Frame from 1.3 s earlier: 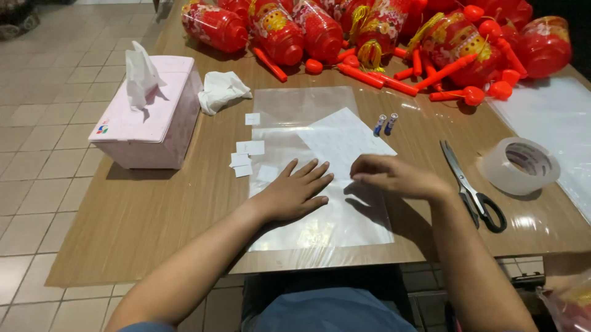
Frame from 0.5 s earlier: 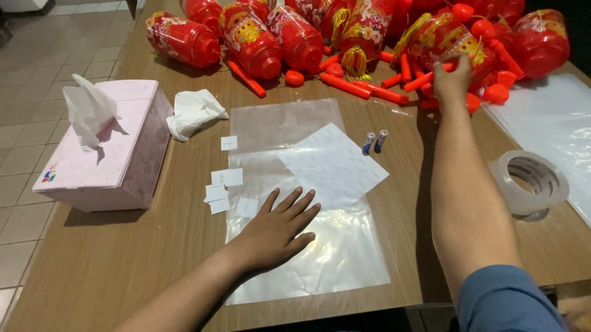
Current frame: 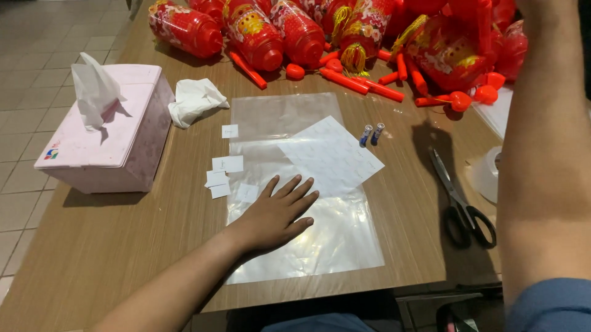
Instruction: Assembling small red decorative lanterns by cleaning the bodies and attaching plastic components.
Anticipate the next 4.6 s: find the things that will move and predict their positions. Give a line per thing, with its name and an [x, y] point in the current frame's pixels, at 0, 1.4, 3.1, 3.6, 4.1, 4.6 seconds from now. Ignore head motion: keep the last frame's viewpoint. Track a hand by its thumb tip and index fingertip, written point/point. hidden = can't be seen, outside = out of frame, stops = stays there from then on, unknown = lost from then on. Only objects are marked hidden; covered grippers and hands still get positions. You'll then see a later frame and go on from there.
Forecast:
red lantern with gold tassel: [445, 52] [445, 52] [245, 93] [262, 138] [240, 105] [222, 102]
red tube lantern handle: [432, 101] [403, 102] [444, 2] [268, 203] [314, 162] [305, 193]
red handle cap with cord: hidden hidden hidden [197, 182] [285, 146] [281, 165]
left hand: [313, 219]/[317, 195] [315, 220]/[317, 193] [246, 143]/[262, 147] [247, 140]/[294, 161] [240, 138]/[259, 133] [278, 158]/[294, 152]

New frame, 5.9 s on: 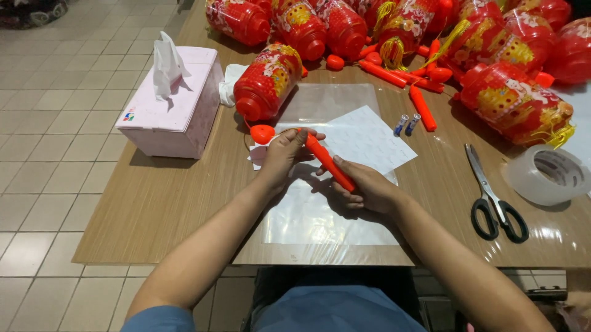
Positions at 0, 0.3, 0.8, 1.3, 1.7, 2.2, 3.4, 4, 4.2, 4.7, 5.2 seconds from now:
red tube lantern handle: [330, 163] [333, 162] [330, 161] [329, 157] [331, 158] [332, 158] [337, 163] [350, 156] [343, 162] [324, 152] [324, 152]
red handle cap with cord: [307, 136] [310, 135] [305, 137] [301, 139] [305, 141] [307, 140] [314, 143] [329, 164] [339, 175] stops
left hand: [307, 127]/[316, 133] [312, 131]/[322, 133] [317, 136]/[314, 142] [314, 133]/[308, 145] [318, 138]/[312, 147] [320, 137]/[313, 148] [325, 143]/[328, 142] [325, 154]/[309, 179] [330, 162]/[324, 159] stops
right hand: [333, 155]/[328, 175] [332, 169]/[330, 167] [332, 162]/[326, 169] [328, 171]/[336, 159] [330, 175]/[333, 162] [332, 169]/[334, 164] [338, 165]/[330, 172] [336, 161]/[336, 156] [337, 162]/[337, 159] [384, 100]/[394, 93] [387, 122]/[399, 115]

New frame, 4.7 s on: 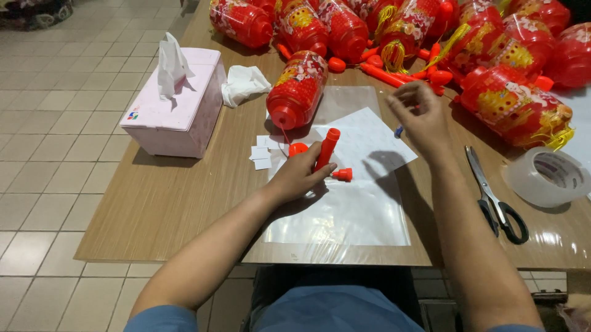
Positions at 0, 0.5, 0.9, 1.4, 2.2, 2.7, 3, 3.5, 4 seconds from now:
red tube lantern handle: [326, 151] [326, 152] [328, 154] [336, 164] [335, 164] [333, 159] [333, 165] [327, 156] [307, 140]
red handle cap with cord: [343, 174] [343, 174] [343, 174] [343, 174] [343, 174] [343, 174] [343, 174] [343, 174] [359, 142]
blue and silver battery: [399, 131] [405, 122] [410, 118] [356, 139] hidden hidden hidden hidden hidden
blue and silver battery: [412, 124] [411, 125] hidden hidden hidden [368, 126] [346, 135] [334, 135] [300, 118]
left hand: [332, 166]/[327, 157] [334, 165]/[326, 160] [334, 166]/[325, 164] [343, 177]/[333, 177] [342, 176]/[333, 175] [342, 174]/[332, 174] [342, 176]/[333, 173] [340, 166]/[334, 164] [318, 144]/[312, 129]
right hand: [386, 100]/[396, 93] [389, 123]/[401, 116] [404, 110]/[405, 125] [364, 113]/[361, 128] [358, 123]/[350, 129] [376, 117]/[377, 106] [353, 124]/[359, 116] [342, 168]/[343, 148] [358, 150]/[359, 141]

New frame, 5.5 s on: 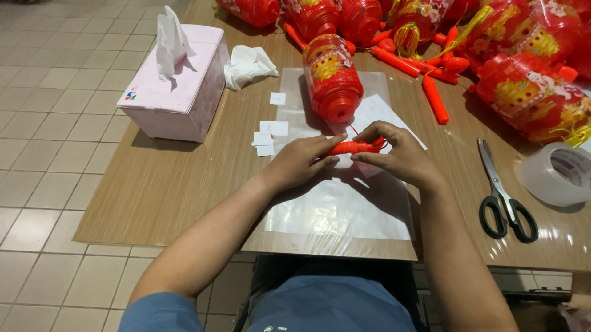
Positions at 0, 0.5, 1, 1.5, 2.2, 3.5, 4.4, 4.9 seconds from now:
red handle cap with cord: [366, 148] [358, 152] [356, 155] [351, 156] [353, 152] [350, 151] [352, 152] [357, 150]
left hand: [338, 157]/[346, 137] [339, 160]/[342, 145] [341, 164]/[344, 151] [340, 164]/[343, 148] [339, 161]/[346, 143] [339, 166]/[347, 149] [338, 166]/[346, 150] [337, 165]/[348, 143]
right hand: [352, 162]/[354, 141] [349, 166]/[348, 147] [348, 169]/[346, 152] [349, 150]/[351, 162] [352, 151]/[352, 158] [347, 154]/[344, 167] [347, 156]/[344, 160] [351, 157]/[348, 154]

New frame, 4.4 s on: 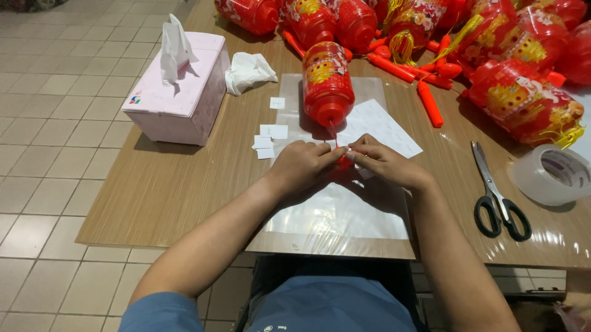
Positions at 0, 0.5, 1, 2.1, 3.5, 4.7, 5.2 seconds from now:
left hand: [335, 167]/[343, 152] [335, 167]/[345, 145] [335, 151]/[338, 156] [339, 157]/[338, 160] [334, 152]/[331, 162] [332, 152]/[330, 167] [333, 152]/[331, 167]
right hand: [344, 158]/[341, 162] [348, 158]/[345, 156] [347, 159]/[342, 144] [346, 160]/[344, 139] [346, 146]/[345, 150] [346, 157]/[341, 146] [346, 157]/[342, 145]

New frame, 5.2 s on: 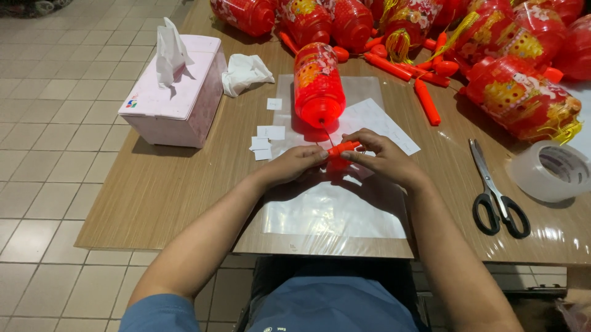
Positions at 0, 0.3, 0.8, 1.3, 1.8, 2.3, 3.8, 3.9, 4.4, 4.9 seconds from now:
red lantern with gold tassel: [319, 85] [319, 85] [319, 85] [302, 83] [303, 83] [305, 76] [311, 74] stops
red tube lantern handle: [333, 150] [334, 151] [320, 137] [309, 140] [311, 143] [326, 145] [331, 161] [335, 161] [347, 150] [344, 148]
red handle cap with cord: [351, 145] [352, 145] [338, 122] [329, 112] [331, 114] [344, 134] [343, 129] [349, 125] [332, 121] [327, 125]
left hand: [331, 152]/[329, 167] [331, 151]/[331, 166] [322, 133]/[327, 149] [307, 122]/[323, 142] [318, 130]/[324, 141] [338, 150]/[336, 160] [336, 155]/[335, 152] [328, 139]/[332, 151] [309, 122]/[323, 140] [309, 121]/[324, 139]
right hand: [344, 157]/[340, 145] [342, 158]/[341, 142] [370, 118]/[356, 126] [368, 118]/[356, 129] [344, 142]/[349, 159] [344, 149]/[335, 135] [334, 153]/[332, 140] [339, 143]/[337, 133] [347, 134]/[336, 139] [339, 136]/[333, 153]

